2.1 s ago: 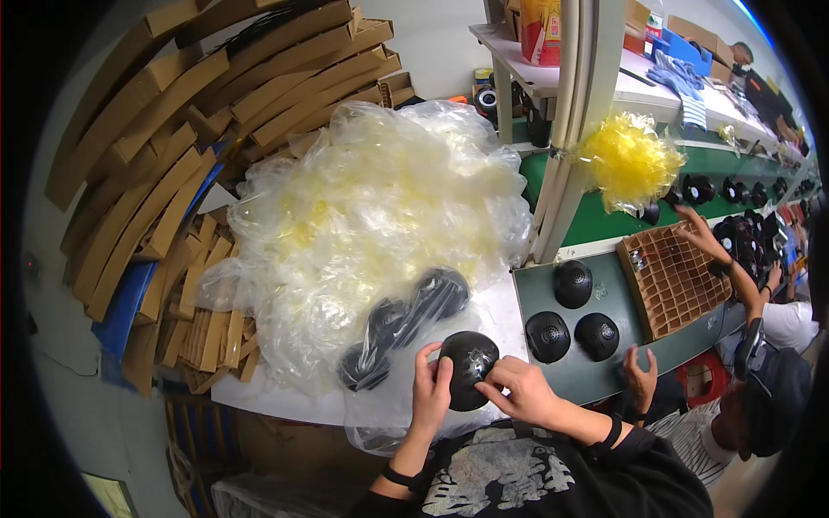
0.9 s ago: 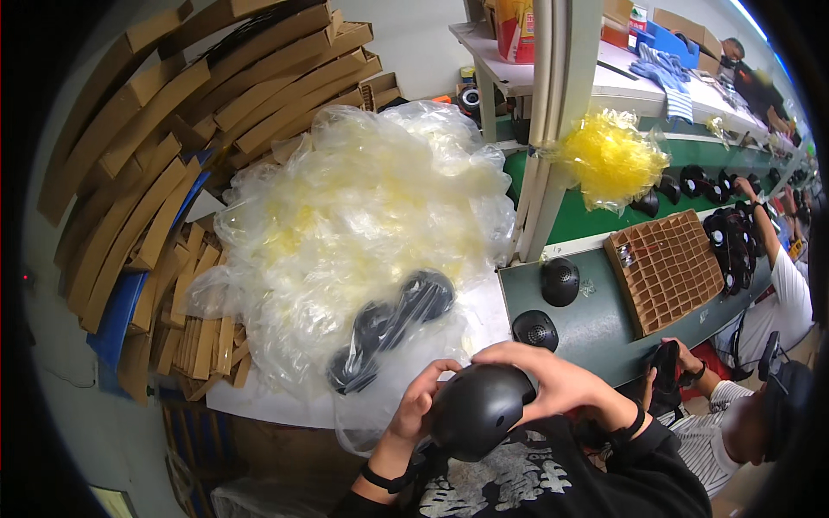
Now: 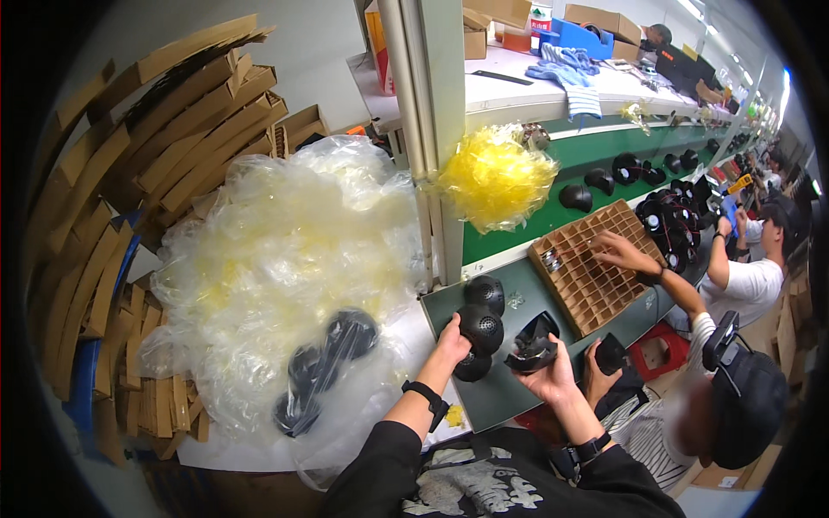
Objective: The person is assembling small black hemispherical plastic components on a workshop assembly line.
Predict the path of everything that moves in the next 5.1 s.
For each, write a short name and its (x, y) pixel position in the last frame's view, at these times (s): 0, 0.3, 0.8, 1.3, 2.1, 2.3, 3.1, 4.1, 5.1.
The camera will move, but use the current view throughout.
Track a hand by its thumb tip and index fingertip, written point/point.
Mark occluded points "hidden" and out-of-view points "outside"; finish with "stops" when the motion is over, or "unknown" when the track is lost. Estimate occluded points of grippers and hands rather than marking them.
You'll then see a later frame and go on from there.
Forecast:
black perforated plastic half-shell: (479, 329) (509, 336) stops
black plastic half-shell: (532, 344) (522, 339) (512, 281) hidden hidden hidden hidden hidden hidden
black perforated plastic half-shell: (311, 368) (311, 368) (311, 368) (311, 368) (311, 368) (311, 368) hidden hidden (332, 466)
black plastic half-shell: (311, 370) (311, 370) (311, 370) (311, 370) (311, 370) (311, 370) hidden hidden (328, 472)
clear plastic bag: (343, 401) (343, 401) (343, 401) (343, 401) (350, 406) (348, 406) (311, 413) (312, 401) (342, 397)
left hand: (455, 311)/(474, 309) (482, 333)/(482, 322) (514, 305)/(492, 304) (470, 351)/(453, 312) (360, 395)/(357, 377) (357, 390)/(357, 380) (341, 408)/(333, 402) (356, 401)/(348, 390) (302, 448)/(317, 455)
right hand: (552, 335)/(526, 338) (538, 328)/(512, 332) (520, 262)/(519, 264) (508, 215)/(505, 219) (439, 374)/(437, 368) (383, 425)/(360, 402) (286, 353)/(290, 358) (317, 405)/(295, 365) (393, 396)/(381, 366)

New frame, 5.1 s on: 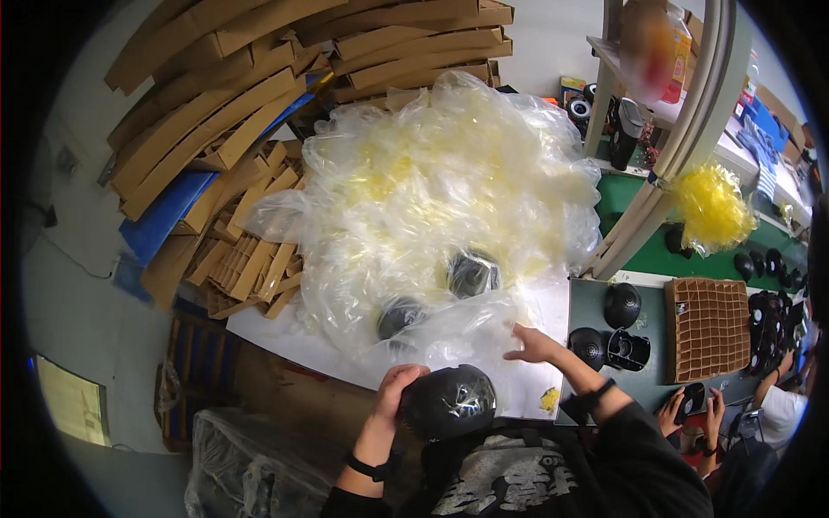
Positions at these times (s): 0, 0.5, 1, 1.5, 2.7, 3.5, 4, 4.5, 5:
black perforated plastic half-shell: (449, 401) (533, 350) (544, 338) (527, 340) (542, 339) (553, 401) (631, 322) (627, 350) hidden
black plastic half-shell: (444, 407) (532, 355) (543, 342) (526, 344) (541, 341) (531, 408) (565, 401) (517, 403) (442, 368)
clear plastic bag: (453, 337) (462, 352) stops
left hand: (419, 371)/(430, 385) (473, 350)/(473, 345) (500, 343)/(505, 330) (504, 336)/(489, 313) (546, 331)/(535, 309) (523, 373)/(538, 338) (517, 372)/(540, 392) (482, 336)/(494, 369) (411, 308)/(435, 327)
right hand: (504, 357)/(505, 324) (533, 388)/(574, 325) (528, 377)/(583, 339) (546, 367)/(549, 349) (548, 366)/(562, 369) (566, 439)/(557, 353) (663, 320)/(627, 300) (615, 356)/(651, 332) (641, 348)/(641, 354)

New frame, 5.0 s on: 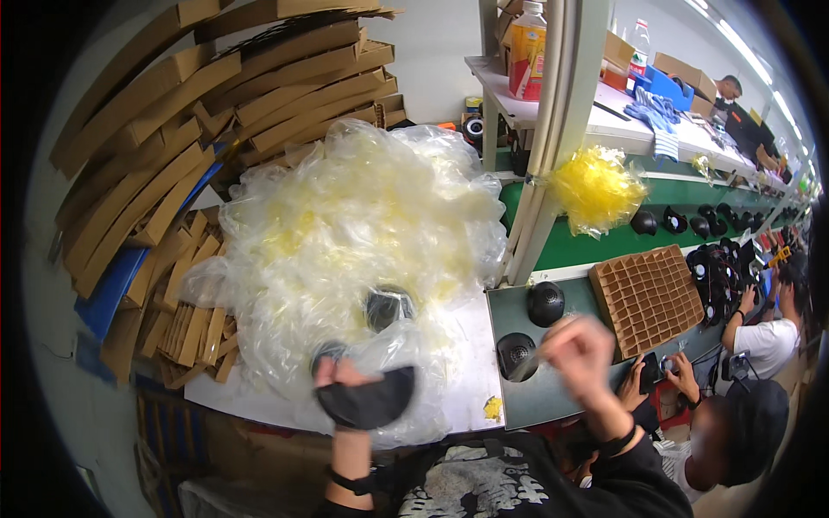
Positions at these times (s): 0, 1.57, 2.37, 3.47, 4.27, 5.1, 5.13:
black perforated plastic half-shell: (389, 310) (389, 310) (381, 315) (358, 468) (411, 367) (427, 358) (427, 358)
black plastic half-shell: (389, 312) (389, 312) (381, 316) (359, 470) (411, 371) (427, 362) (427, 361)
clear plastic bag: (382, 369) (380, 380) (375, 360) (356, 396) stops
left hand: (325, 349)/(349, 363) (409, 371)/(405, 368) (409, 328)/(402, 322) (367, 458)/(360, 451) (397, 367)/(384, 343) (417, 355)/(399, 335) (418, 355)/(399, 335)
right hand: (548, 342)/(550, 348) (611, 257)/(609, 259) (556, 280)/(555, 280) (409, 258)/(414, 230) (461, 374)/(468, 356) (465, 371)/(470, 367) (465, 371)/(470, 365)

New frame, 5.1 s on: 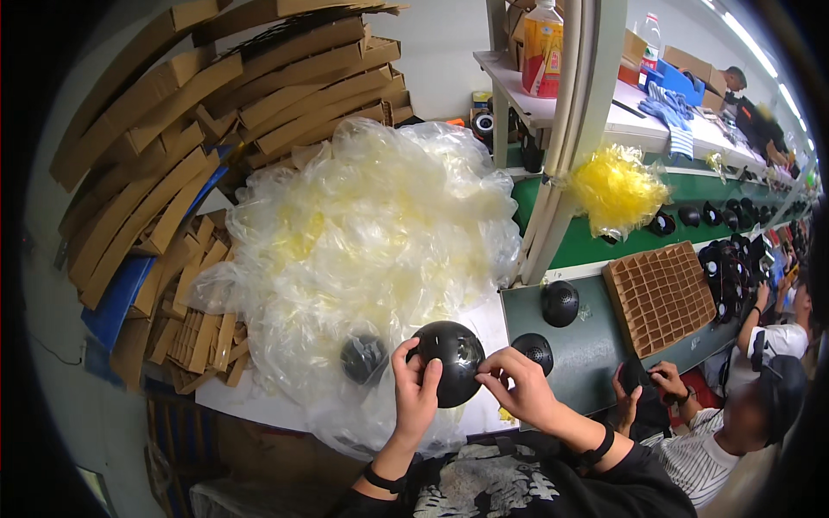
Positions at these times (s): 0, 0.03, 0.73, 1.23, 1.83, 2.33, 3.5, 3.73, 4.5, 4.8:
black perforated plastic half-shell: (446, 364) (446, 363) (438, 359) (457, 351) (431, 348) (434, 353) (447, 352) (444, 346) (432, 358) (441, 361)
black plastic half-shell: (446, 368) (446, 367) (438, 363) (457, 355) (432, 352) (434, 357) (448, 356) (444, 350) (432, 362) (441, 365)
left hand: (436, 361)/(417, 340) (436, 361)/(417, 340) (446, 367)/(417, 344) (451, 343)/(432, 329) (406, 351)/(390, 331) (414, 362)/(391, 336) (437, 367)/(405, 343) (452, 363)/(405, 339) (443, 374)/(400, 344) (446, 379)/(408, 343)
right hand: (483, 376)/(489, 372) (483, 376)/(488, 371) (493, 359)/(492, 378) (476, 370)/(477, 389) (634, 198)/(622, 223) (610, 251)/(606, 268) (474, 387)/(490, 371) (476, 376)/(485, 376) (630, 207)/(626, 221) (630, 219)/(624, 255)

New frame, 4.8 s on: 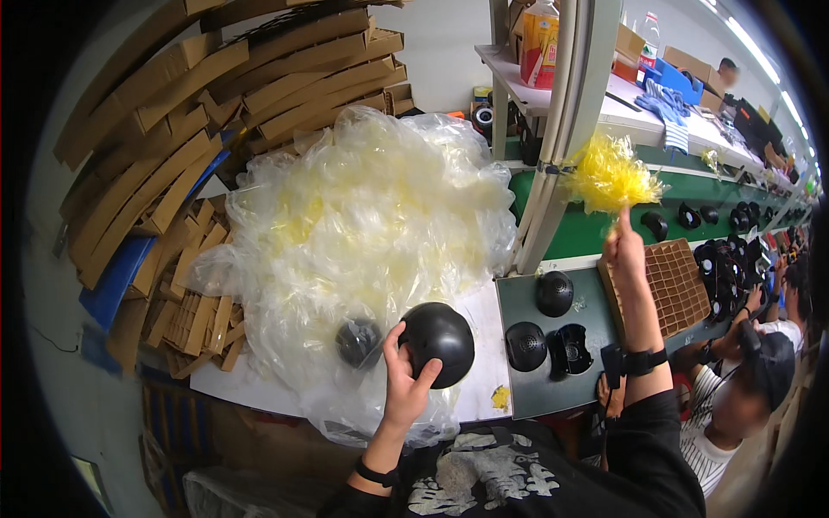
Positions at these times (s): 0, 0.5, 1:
black perforated plastic half-shell: (435, 344) (481, 393) (533, 337)
black plastic half-shell: (435, 348) (455, 420) (464, 412)
left hand: (439, 359)/(403, 323) (448, 371)/(464, 358) (444, 356)/(466, 359)
right hand: (624, 208)/(617, 244) (501, 432)/(472, 345) (574, 320)/(555, 290)

